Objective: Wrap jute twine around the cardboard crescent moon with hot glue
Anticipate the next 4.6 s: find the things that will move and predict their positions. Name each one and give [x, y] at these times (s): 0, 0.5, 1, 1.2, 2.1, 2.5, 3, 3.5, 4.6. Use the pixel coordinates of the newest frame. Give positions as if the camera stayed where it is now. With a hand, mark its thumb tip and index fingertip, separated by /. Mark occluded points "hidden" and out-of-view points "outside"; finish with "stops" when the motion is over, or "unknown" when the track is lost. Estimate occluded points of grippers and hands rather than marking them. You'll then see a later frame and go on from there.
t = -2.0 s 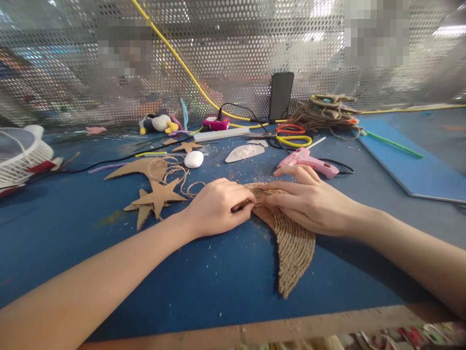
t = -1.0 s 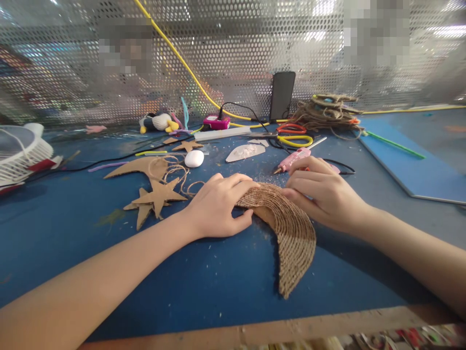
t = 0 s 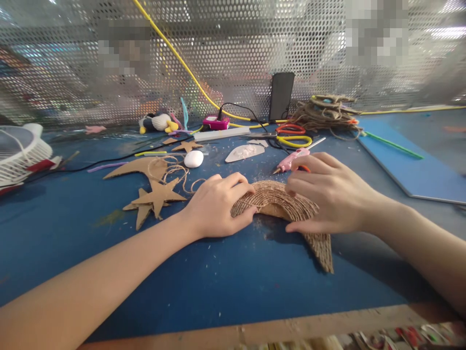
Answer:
pink hot glue gun: [299, 157] [299, 157] [299, 157] [300, 159] [287, 158] [283, 168] [281, 170] [282, 169] [286, 168]
left hand: [254, 208]/[254, 194] [254, 208]/[252, 193] [246, 207]/[249, 197] [246, 204]/[247, 203] [243, 200]/[241, 204] stops
right hand: [285, 228]/[287, 197] [280, 213]/[285, 183] [301, 167]/[313, 161] [301, 166]/[311, 170] [291, 174]/[304, 170] [292, 180]/[302, 177] [292, 181]/[296, 178] [295, 179]/[296, 177] [300, 172]/[296, 173]

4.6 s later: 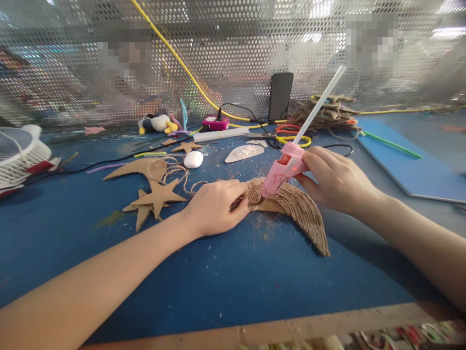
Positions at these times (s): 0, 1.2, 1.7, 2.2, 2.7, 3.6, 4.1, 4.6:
twine-wrapped cardboard crescent moon: [282, 198] [282, 197] [281, 196] [284, 197] [284, 207] [288, 216] stops
pink hot glue gun: [286, 168] [306, 154] [307, 152] [311, 158] stops
left hand: [244, 201]/[242, 204] [245, 208]/[242, 205] [240, 209]/[243, 206] [243, 203]/[245, 202] [245, 199]/[244, 201] [253, 206]/[259, 205] [253, 209]/[261, 207] [252, 210]/[260, 209]
right hand: [300, 172]/[296, 173] [305, 162]/[308, 144] [306, 161]/[316, 164] [295, 170]/[281, 166] [283, 193]/[267, 183] [288, 204]/[266, 202] stops

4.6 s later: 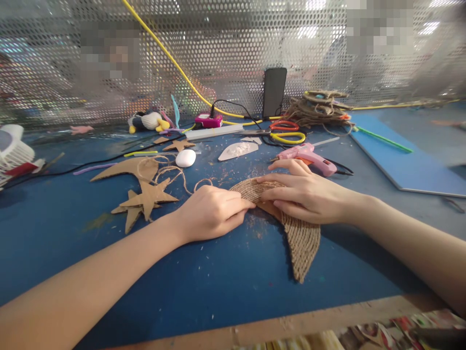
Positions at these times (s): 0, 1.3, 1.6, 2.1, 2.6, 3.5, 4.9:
twine-wrapped cardboard crescent moon: [281, 213] [280, 215] [274, 194] [275, 190] [270, 172] [232, 153] [216, 155]
loose strand of jute twine: [181, 175] [181, 176] [180, 176] [172, 174] stops
left hand: [245, 209]/[253, 207] [247, 213]/[253, 208] [245, 214]/[254, 207] [239, 196]/[235, 198] [238, 169]/[246, 164] [261, 198]/[253, 173] [229, 168]/[225, 163]
right hand: [279, 204]/[259, 201] [276, 208]/[260, 204] [271, 207]/[262, 181] [269, 205]/[275, 176] [288, 196]/[282, 155] [273, 196]/[267, 184] [283, 132]/[280, 134]

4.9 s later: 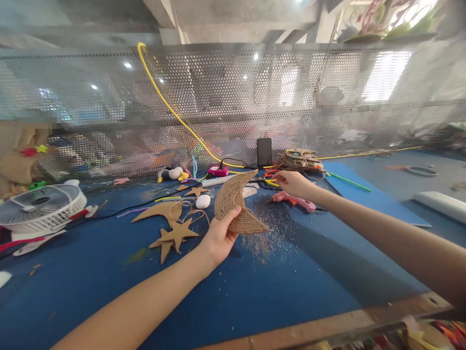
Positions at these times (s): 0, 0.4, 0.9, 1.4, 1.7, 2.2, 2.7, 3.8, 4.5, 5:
twine-wrapped cardboard crescent moon: [231, 200] [222, 195] [219, 195] [217, 194] [217, 194] [220, 195] [220, 195] [221, 196] [233, 201] [233, 203]
red and yellow handled scissors: [269, 181] [268, 177] [277, 163] [299, 215] [298, 220] [297, 222] [298, 223] [297, 222] [299, 200] [282, 178]
right hand: [274, 182]/[272, 182] [266, 180]/[266, 175] [279, 173]/[283, 170] [293, 226]/[308, 222] [295, 231]/[310, 228] [291, 234]/[309, 231] [293, 235]/[311, 232] [292, 231]/[304, 226] [296, 205]/[307, 199] [283, 183]/[285, 180]

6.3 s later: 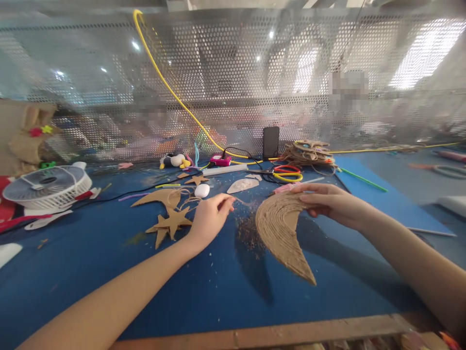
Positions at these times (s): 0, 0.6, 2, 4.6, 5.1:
twine-wrapped cardboard crescent moon: [276, 225] [254, 254] [256, 246] stops
loose strand of jute twine: [192, 201] [199, 207] [192, 189] hidden [190, 199]
left hand: [235, 201]/[237, 204] [257, 230]/[269, 219] [194, 174]/[193, 174] unknown
right hand: [301, 198]/[290, 193] [272, 236]/[259, 231] [309, 186]/[308, 183] [311, 184]/[293, 184] [298, 184]/[286, 181]

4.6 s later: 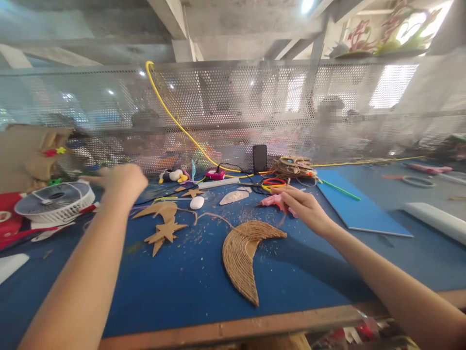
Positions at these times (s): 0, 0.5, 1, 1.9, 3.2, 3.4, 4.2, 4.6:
loose strand of jute twine: hidden [185, 208] [181, 214] [192, 215] stops
right hand: [283, 194]/[272, 194] [271, 194]/[264, 192] [248, 221]/[244, 223] [257, 244]/[250, 219] [257, 232]/[253, 233] [258, 230]/[255, 229] [271, 211]/[273, 204] [279, 207]/[289, 209]

